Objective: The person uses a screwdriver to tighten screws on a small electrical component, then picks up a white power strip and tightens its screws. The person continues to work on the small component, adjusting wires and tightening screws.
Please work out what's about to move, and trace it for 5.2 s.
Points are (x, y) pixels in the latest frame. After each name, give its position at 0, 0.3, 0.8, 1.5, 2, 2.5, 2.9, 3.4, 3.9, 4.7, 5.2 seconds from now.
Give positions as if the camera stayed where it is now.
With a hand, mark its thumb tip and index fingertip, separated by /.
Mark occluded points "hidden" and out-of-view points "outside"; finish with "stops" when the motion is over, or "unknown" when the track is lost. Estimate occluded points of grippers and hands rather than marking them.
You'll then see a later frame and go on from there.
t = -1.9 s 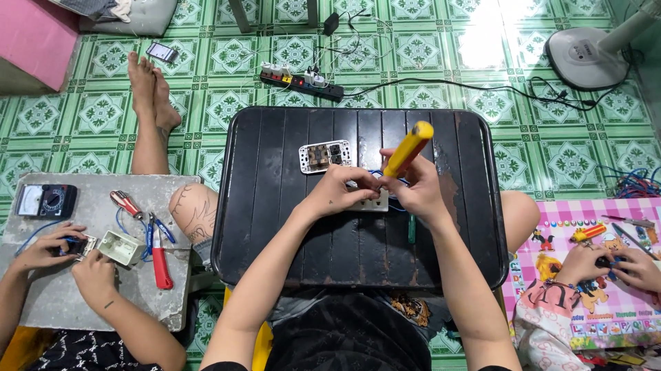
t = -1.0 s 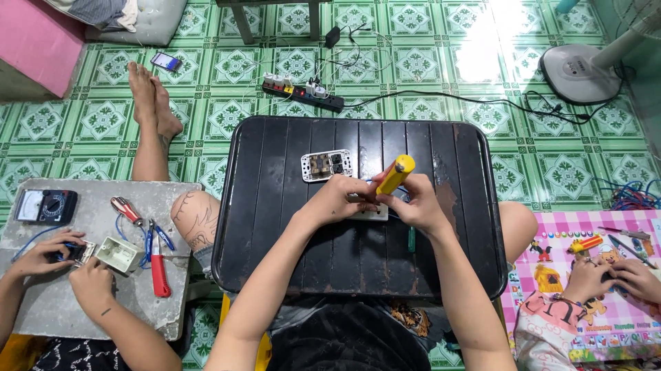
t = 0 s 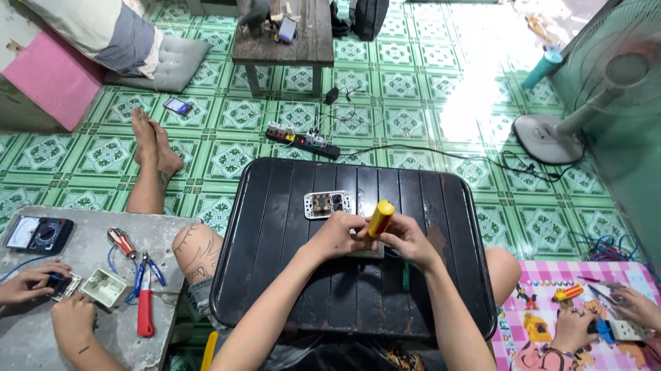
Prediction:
yellow and red screwdriver: (378, 223) (382, 221) (382, 222) (393, 219) (387, 221) (386, 212) (376, 226) (388, 215) (387, 209) (371, 215) (361, 223)
left hand: (376, 247)/(363, 241) (376, 248)/(365, 239) (375, 250)/(369, 241) (367, 258)/(370, 240) (366, 258)/(366, 239) (368, 259)/(368, 239) (368, 258)/(365, 240) (366, 260)/(367, 241) (366, 260)/(367, 240) (345, 262)/(346, 236) (346, 262)/(342, 237)
right hand: (375, 235)/(367, 228) (367, 240)/(371, 230) (370, 238)/(370, 227) (372, 239)/(373, 220) (370, 240)/(370, 226) (371, 233)/(367, 225) (370, 243)/(367, 227) (377, 234)/(372, 222) (372, 233)/(370, 218) (359, 233)/(359, 220) (353, 238)/(358, 222)

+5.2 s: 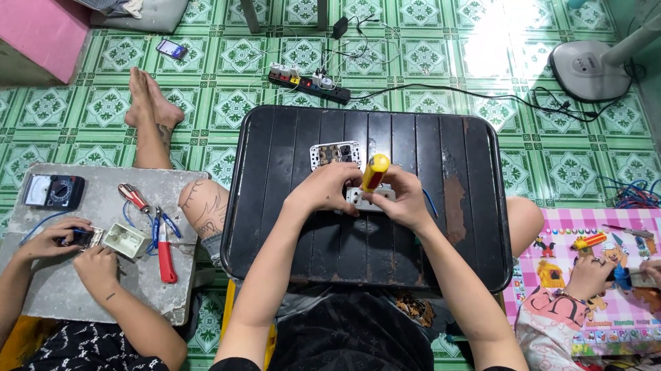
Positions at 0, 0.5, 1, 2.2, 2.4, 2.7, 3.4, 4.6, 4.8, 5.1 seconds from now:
yellow and red screwdriver: (373, 176) (380, 177) (370, 170) (402, 157) (447, 152) (495, 158) (464, 145) (408, 157) (407, 158) (402, 156)
white power strip cover with socket holes: (369, 200) (369, 200) (371, 201) (380, 193) (384, 180) (388, 161) (393, 162) stops
left hand: (356, 216)/(352, 191) (356, 217)/(351, 191) (359, 217)/(352, 191) (376, 209)/(369, 186) (375, 193)/(378, 168) (381, 173)/(381, 153) (385, 208)/(379, 185) (385, 213)/(380, 189) stops
right hand: (364, 193)/(370, 176) (363, 195)/(367, 167) (365, 191)/(359, 173) (376, 179)/(379, 162) (403, 164)/(412, 143) (446, 147)/(461, 134) (424, 154)/(431, 139) (389, 172)/(384, 162) (388, 172)/(382, 163) (385, 169)/(384, 165)

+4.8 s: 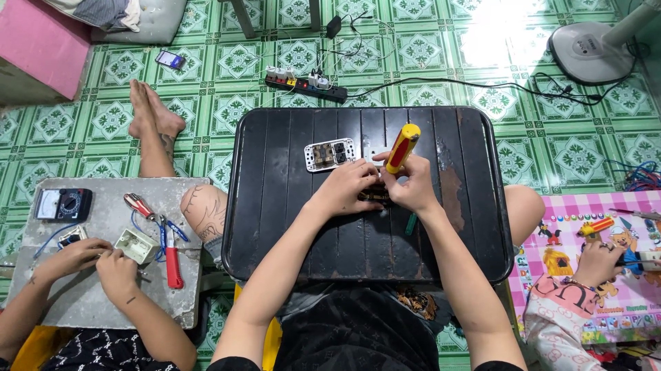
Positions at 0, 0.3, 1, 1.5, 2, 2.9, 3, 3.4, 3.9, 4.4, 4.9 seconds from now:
yellow and red screwdriver: (400, 151) (395, 151) (379, 162) (385, 170) (399, 161) (399, 162) (394, 159) (399, 157) (403, 153) (402, 151) (393, 160)
right hand: (382, 167)/(375, 158) (378, 164)/(377, 160) (379, 177)/(377, 166) (375, 182)/(379, 173) (380, 180)/(380, 170) (384, 180)/(384, 165) (385, 180)/(382, 165) (383, 179)/(382, 166) (381, 178)/(382, 158) (383, 176)/(384, 161) (377, 177)/(378, 172)

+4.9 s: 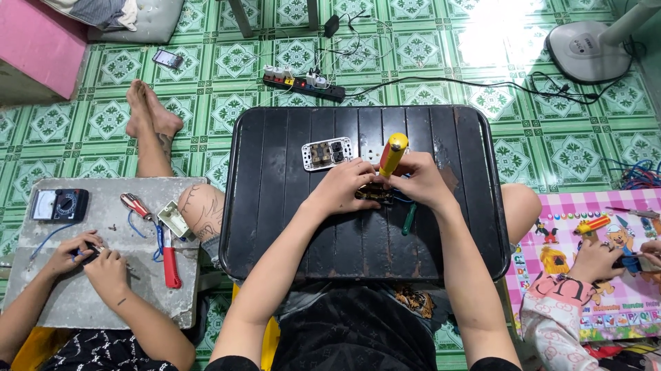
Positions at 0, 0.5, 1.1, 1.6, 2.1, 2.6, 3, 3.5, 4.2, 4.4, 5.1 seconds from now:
yellow and red screwdriver: (390, 159) (401, 167) (414, 142) (409, 148) (401, 159) (395, 154) (393, 153) (401, 155) stops
right hand: (375, 176)/(375, 170) (373, 187)/(386, 180) (391, 173)/(391, 167) (387, 174)/(388, 170) (385, 178)/(386, 174) (384, 177)/(383, 159) (388, 176)/(383, 160) (389, 175)/(386, 162) (383, 167)/(389, 155) (384, 170)/(388, 157) (387, 170)/(390, 157)

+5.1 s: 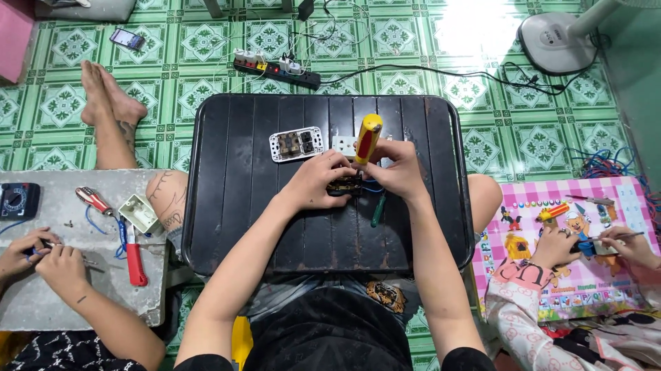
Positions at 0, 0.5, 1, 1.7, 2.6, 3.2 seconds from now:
right hand: (353, 163)/(355, 149) (353, 168)/(356, 146) (355, 165)/(357, 143) (354, 165)/(360, 135) (356, 167)/(358, 134) (354, 172)/(356, 151)

